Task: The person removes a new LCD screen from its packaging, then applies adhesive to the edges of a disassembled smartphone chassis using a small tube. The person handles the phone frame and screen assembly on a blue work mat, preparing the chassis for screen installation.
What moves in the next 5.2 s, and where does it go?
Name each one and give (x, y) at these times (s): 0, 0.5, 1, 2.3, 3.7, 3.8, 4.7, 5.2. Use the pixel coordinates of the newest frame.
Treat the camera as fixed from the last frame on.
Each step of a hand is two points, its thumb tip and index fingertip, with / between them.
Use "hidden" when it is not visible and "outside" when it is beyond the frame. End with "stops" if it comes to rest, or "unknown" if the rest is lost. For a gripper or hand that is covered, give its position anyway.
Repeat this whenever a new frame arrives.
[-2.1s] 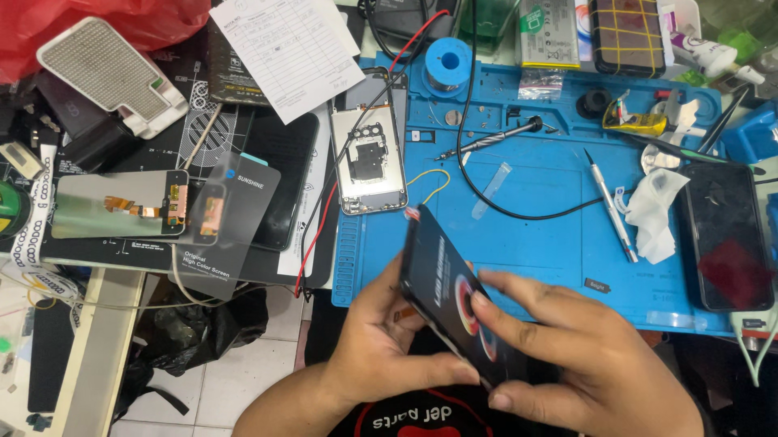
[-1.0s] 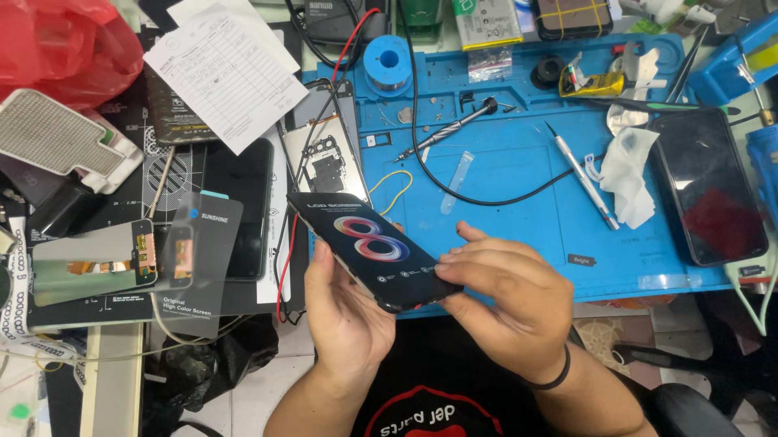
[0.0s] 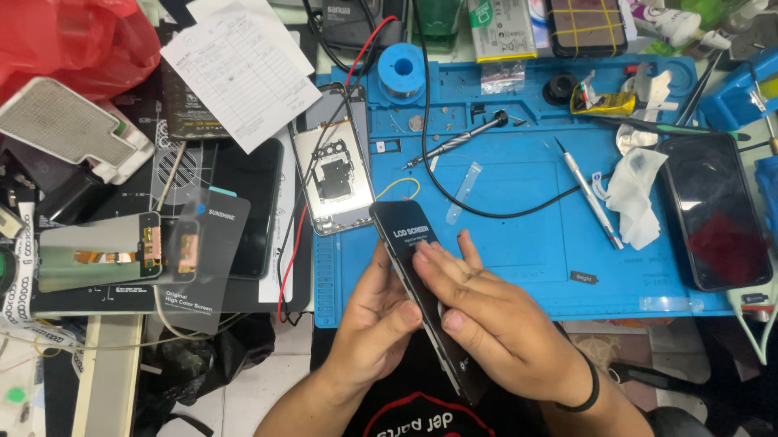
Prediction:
smartphone chassis with new LCD screen: (430, 297) (429, 294) (421, 255) (393, 243) (443, 293) (447, 298) (422, 244) (419, 244)
left hand: (415, 309)/(403, 227) (394, 282)/(406, 222) (366, 232)/(418, 222) (343, 235)/(386, 221) (428, 300)/(399, 221) (434, 304)/(404, 224) (374, 233)/(406, 202) (358, 230)/(415, 220)
right hand: (451, 318)/(424, 263) (463, 306)/(425, 267) (438, 260)/(402, 223) (430, 300)/(457, 275) (464, 299)/(431, 242) (468, 304)/(436, 248) (511, 319)/(496, 238) (447, 308)/(468, 280)

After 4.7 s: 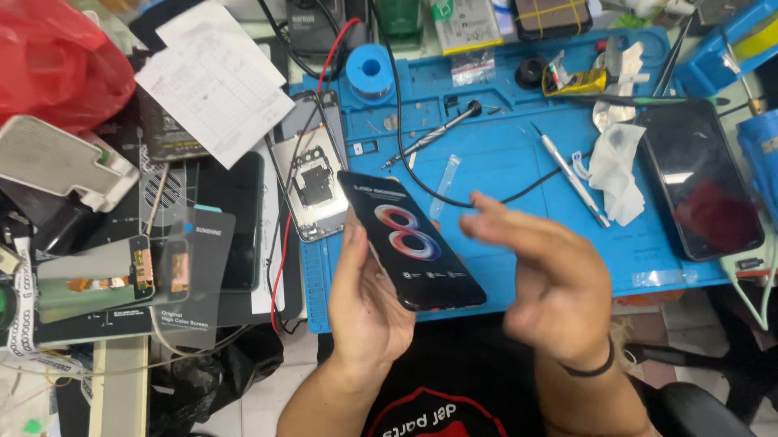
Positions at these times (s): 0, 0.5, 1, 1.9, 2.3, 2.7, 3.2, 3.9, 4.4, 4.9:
smartphone chassis with new LCD screen: (407, 240) (402, 240) (401, 249) (438, 292) (442, 251) (443, 243) (420, 242) (432, 251) (439, 254) (443, 255)
left hand: (359, 234)/(388, 201) (342, 232)/(397, 217) (335, 240)/(396, 223) (412, 303)/(405, 226) (453, 291)/(404, 209) (441, 242)/(428, 195) (401, 265)/(411, 194) (419, 292)/(425, 201) (429, 301)/(424, 210) (435, 306)/(429, 215)
right hand: (492, 305)/(472, 227) (434, 301)/(450, 271) (432, 316)/(459, 280) (453, 294)/(429, 241) (473, 307)/(470, 245) (487, 263)/(483, 215) (431, 279)/(443, 258) (438, 287)/(439, 254) (441, 289)/(447, 262) (447, 295)/(449, 266)

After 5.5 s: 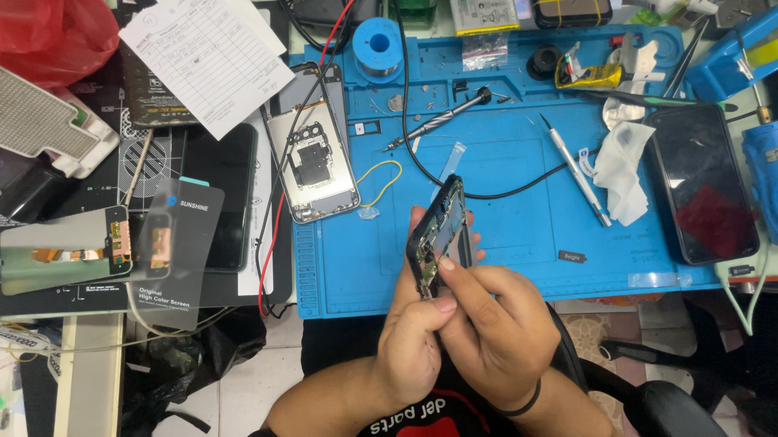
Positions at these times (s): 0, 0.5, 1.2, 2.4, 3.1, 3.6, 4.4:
smartphone chassis with new LCD screen: (442, 249) (450, 279) (480, 260) (472, 255) (376, 244) (381, 240) (406, 214)
silver phone battery with green tab: (484, 15) (484, 15) (484, 15) (484, 15) (484, 15) outside (438, 227)
left hand: (437, 301)/(429, 212) (418, 299)/(416, 210) (437, 270)/(453, 246) (423, 261)/(439, 242) (337, 258)/(344, 229) (343, 251)/(348, 226) (382, 246)/(381, 219)
right hand: (444, 294)/(450, 262) (453, 276)/(485, 188) (478, 234)/(489, 208) (464, 246)/(466, 219) (514, 187)/(507, 183) (462, 19)/outside (470, 247)/(480, 190)

